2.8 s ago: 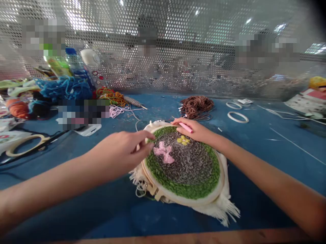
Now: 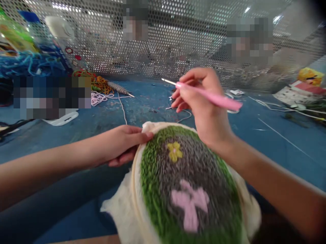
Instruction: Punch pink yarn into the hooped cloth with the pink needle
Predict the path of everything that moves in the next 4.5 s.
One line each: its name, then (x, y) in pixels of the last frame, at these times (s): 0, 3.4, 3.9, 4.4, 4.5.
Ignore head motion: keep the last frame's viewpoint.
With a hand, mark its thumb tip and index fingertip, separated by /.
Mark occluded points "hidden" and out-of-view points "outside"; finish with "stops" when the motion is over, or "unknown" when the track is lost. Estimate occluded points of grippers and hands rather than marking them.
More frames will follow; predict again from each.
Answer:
pink-handled needle: (205, 95) (170, 128) (178, 114) (163, 136) (167, 123)
right hand: (178, 95)/(179, 88) (148, 129)/(150, 132) (164, 116)/(164, 119) (148, 130)/(150, 134) (150, 126)/(152, 130)

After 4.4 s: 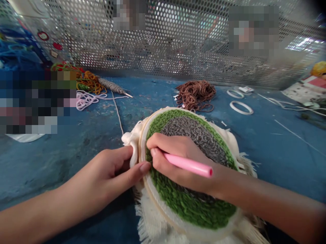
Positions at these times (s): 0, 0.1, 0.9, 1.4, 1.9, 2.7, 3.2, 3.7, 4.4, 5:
pink-handled needle: (181, 163) (184, 141) (202, 127) (187, 135) (199, 126) (202, 134) (200, 148) (198, 134) (204, 125) (189, 131)
right hand: (156, 152)/(159, 158) (159, 145)/(162, 152) (179, 132)/(181, 139) (163, 139)/(166, 148) (177, 130)/(180, 137) (179, 134)/(182, 142) (169, 145)/(172, 154) (169, 136)/(171, 146) (181, 124)/(183, 132) (162, 136)/(165, 146)

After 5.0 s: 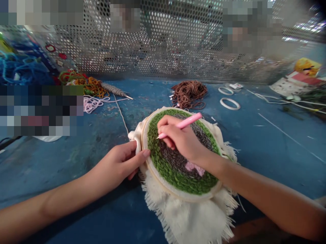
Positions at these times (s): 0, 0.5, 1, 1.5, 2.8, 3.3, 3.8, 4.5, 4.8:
pink-handled needle: (180, 126) (187, 127) (189, 128) (194, 128) (186, 136) (187, 136) (247, 111) (251, 130) (212, 128)
left hand: (151, 151)/(138, 164) (151, 151)/(139, 165) (151, 155)/(139, 169) (150, 153)/(140, 166) (152, 157)/(141, 171) (152, 155)/(143, 170) (162, 168)/(172, 142) (164, 138)/(169, 136) (162, 144)/(170, 143)
right hand: (161, 130)/(163, 137) (169, 131)/(171, 138) (167, 132)/(169, 139) (175, 129)/(177, 136) (163, 139)/(165, 147) (163, 139)/(164, 148) (221, 106)/(214, 113) (227, 120)/(216, 120) (195, 125)/(191, 132)

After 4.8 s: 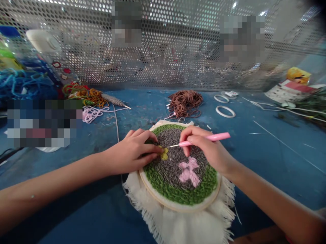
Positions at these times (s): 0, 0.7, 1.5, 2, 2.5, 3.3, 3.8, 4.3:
wooden embroidery hoop with stitched cloth: (179, 166) (178, 166) (177, 169) (177, 169) (164, 167) (167, 170) stops
pink-handled needle: (202, 140) (189, 143) (199, 141) (180, 168) (240, 126) (161, 150) (155, 157) (155, 157)
bunch of pale pink yarn: (91, 114) (91, 114) (91, 114) (91, 114) (91, 114) (91, 114) (91, 114) (98, 110)
left hand: (156, 155)/(164, 154) (149, 140)/(144, 143) (154, 142)/(157, 143) (155, 148)/(154, 150) (132, 138)/(124, 146) unknown
right hand: (187, 137)/(183, 144) (177, 141)/(174, 147) (188, 137)/(185, 144) (165, 156)/(163, 160) (222, 120)/(216, 125) (164, 143)/(153, 140) (143, 143)/(131, 133) (143, 132)/(131, 125)

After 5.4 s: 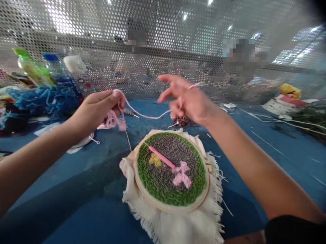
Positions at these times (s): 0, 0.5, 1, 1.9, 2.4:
bunch of pale pink yarn: (113, 119) (206, 104) (212, 99) (204, 114) (173, 138)
left hand: (121, 95)/(122, 109) (156, 131)/(157, 136) (166, 158)/(158, 167) (86, 122)/(87, 124) (95, 116)/(98, 120)
right hand: (170, 87)/(160, 83) (187, 88)/(185, 102) (215, 102)/(195, 103) (208, 100)/(210, 104) (176, 130)/(171, 137)

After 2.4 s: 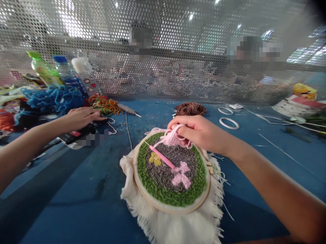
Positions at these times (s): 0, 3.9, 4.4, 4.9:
bunch of pale pink yarn: (173, 138) (185, 141) (172, 131) (172, 105)
left hand: (99, 114)/(102, 118) (79, 131)/(73, 117) (127, 114)/(131, 111) (149, 117)/(143, 126)
right hand: (175, 129)/(171, 136) (188, 130)/(184, 132) (173, 120)/(168, 121) (231, 77)/(232, 77)

